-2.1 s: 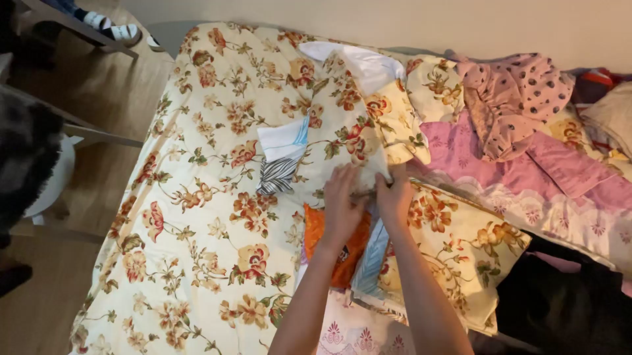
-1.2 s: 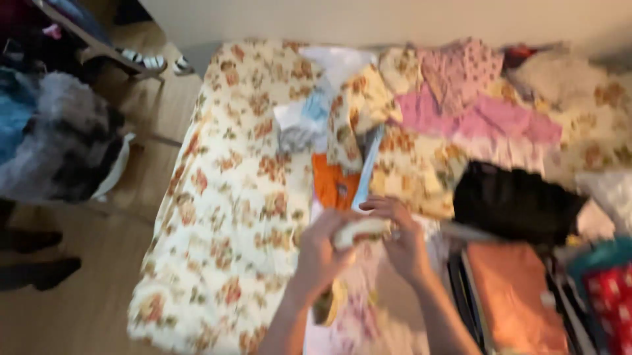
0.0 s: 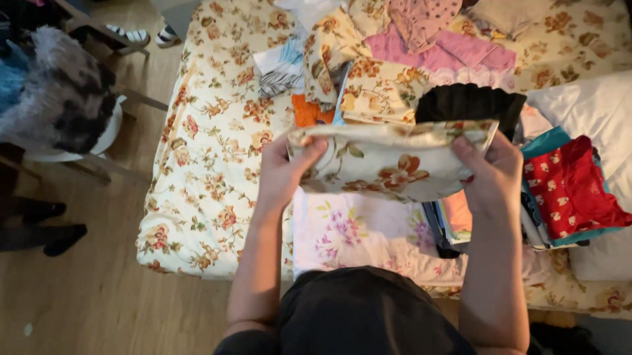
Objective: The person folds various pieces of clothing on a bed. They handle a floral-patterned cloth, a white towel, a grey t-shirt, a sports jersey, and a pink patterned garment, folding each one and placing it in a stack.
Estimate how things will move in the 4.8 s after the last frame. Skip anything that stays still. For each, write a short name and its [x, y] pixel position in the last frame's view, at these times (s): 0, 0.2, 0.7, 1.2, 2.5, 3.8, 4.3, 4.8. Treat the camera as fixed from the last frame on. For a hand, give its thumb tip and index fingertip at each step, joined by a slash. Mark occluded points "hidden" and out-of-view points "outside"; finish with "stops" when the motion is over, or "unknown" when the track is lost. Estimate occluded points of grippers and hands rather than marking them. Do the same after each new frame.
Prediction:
cream floral pillowcase: [390, 158] [366, 171] [360, 183] [361, 176] [392, 159] [383, 180] [395, 180] [398, 183]
left hand: [324, 148]/[322, 138] [303, 140]/[315, 155] [321, 172]/[323, 171] [324, 165]/[320, 159] [366, 158]/[351, 134] [385, 174]/[385, 170] [370, 193]/[370, 182] [353, 184]/[350, 175]
right hand: [460, 146]/[462, 130] [431, 153]/[425, 146] [401, 177]/[399, 171] [406, 160]/[412, 155] [458, 147]/[460, 140] [387, 177]/[386, 153] [413, 162]/[410, 159] [454, 156]/[455, 158]

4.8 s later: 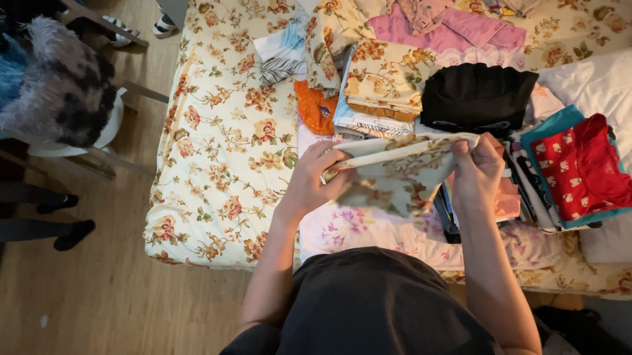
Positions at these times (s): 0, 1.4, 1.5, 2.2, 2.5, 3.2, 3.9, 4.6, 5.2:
cream floral pillowcase: [400, 170] [390, 177] [390, 177] [387, 172] [387, 173] [383, 176] [394, 65] [382, 70] [387, 69]
left hand: [353, 171]/[350, 161] [367, 172]/[386, 144] [367, 168]/[389, 144] [378, 177]/[396, 140] [389, 190]/[377, 119] [345, 152]/[322, 134] [365, 82]/[358, 47] [365, 95]/[362, 76] [312, 98]/[307, 89]
right hand: [459, 140]/[460, 142] [388, 172]/[392, 168] [387, 170]/[391, 164] [388, 169]/[405, 164] [388, 173]/[403, 168] [429, 146]/[435, 146] [418, 96]/[430, 82] [373, 94]/[381, 77] [312, 86]/[324, 79]

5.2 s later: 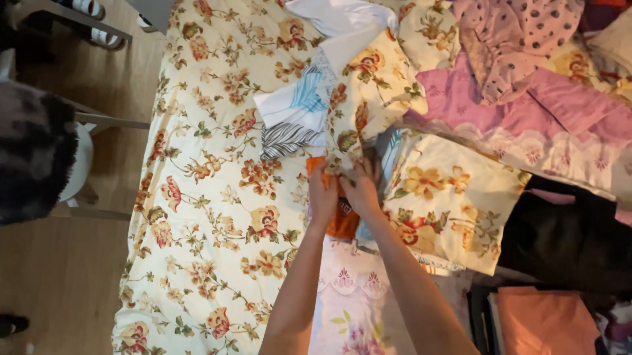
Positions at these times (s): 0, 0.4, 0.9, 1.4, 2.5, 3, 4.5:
cream floral pillowcase: [365, 99] [366, 130] [376, 271] outside [438, 350] [454, 346] [416, 332]
left hand: [334, 178]/[327, 162] [358, 218]/[329, 179] [377, 339]/[368, 310] outside outside outside outside/[329, 302]
right hand: [335, 175]/[352, 157] [346, 213]/[350, 195] outside/[434, 332] outside outside outside outside

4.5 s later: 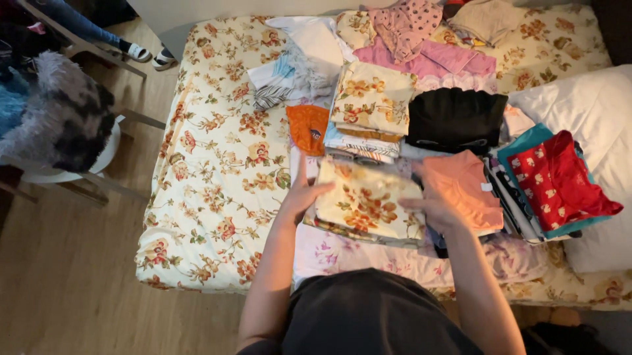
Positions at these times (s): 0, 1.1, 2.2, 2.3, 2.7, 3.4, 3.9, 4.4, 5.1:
cream floral pillowcase: [367, 202] [372, 114] [371, 110] [370, 112] [371, 107] [370, 98] [371, 105] [368, 114] [368, 125]
stack of folded floral linens: hidden hidden hidden hidden [370, 115] [369, 104] [370, 110] [367, 119] [368, 132]
left hand: [330, 184]/[301, 155] [341, 108]/[333, 88] [331, 148]/[328, 151] [333, 148]/[330, 151] [347, 141]/[340, 145] [329, 109]/[327, 123] [344, 114]/[326, 125] [345, 121]/[326, 131] [352, 112]/[334, 130]
right hand: [403, 204]/[411, 174] [400, 119]/[407, 107] [390, 139]/[402, 154] [391, 135]/[395, 150] [391, 136]/[404, 149] [395, 122]/[405, 124] [385, 124]/[395, 136] [384, 142]/[394, 152] [382, 142]/[396, 157]

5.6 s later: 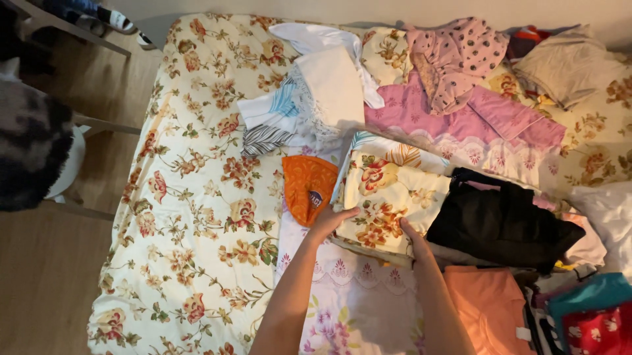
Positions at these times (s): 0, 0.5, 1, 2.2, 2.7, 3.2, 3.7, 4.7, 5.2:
cream floral pillowcase: [390, 205] [381, 239] [363, 323] outside outside outside outside [398, 183] [404, 187]
stack of folded floral linens: [388, 213] [380, 243] [364, 311] outside outside outside outside [396, 189] hidden
left hand: [368, 210]/[347, 206] [343, 254]/[351, 249] [313, 332]/[324, 314] outside outside outside outside [360, 196]/[347, 182] [320, 146]/[314, 143]
right hand: [403, 216]/[402, 226] [413, 256]/[403, 250] [410, 341]/[401, 316] outside outside outside outside [399, 206]/[416, 187] [328, 163]/[337, 151]

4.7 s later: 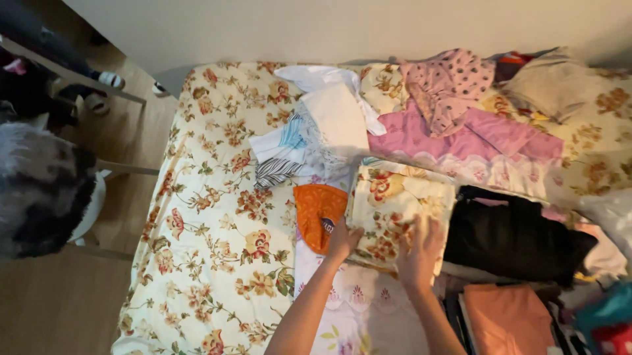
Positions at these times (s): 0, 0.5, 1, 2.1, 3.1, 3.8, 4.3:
white fringed towel: [333, 123] [333, 123] [329, 130] [308, 166] outside outside outside
left hand: [365, 230]/[351, 217] [323, 185]/[318, 182] [318, 177]/[313, 174] [304, 183]/[301, 184] outside outside outside/[391, 348]
right hand: [403, 237]/[417, 218] [333, 200]/[340, 189] [342, 161]/[337, 174] [313, 213]/[335, 201] [469, 318]/[436, 301] outside/[476, 349] outside

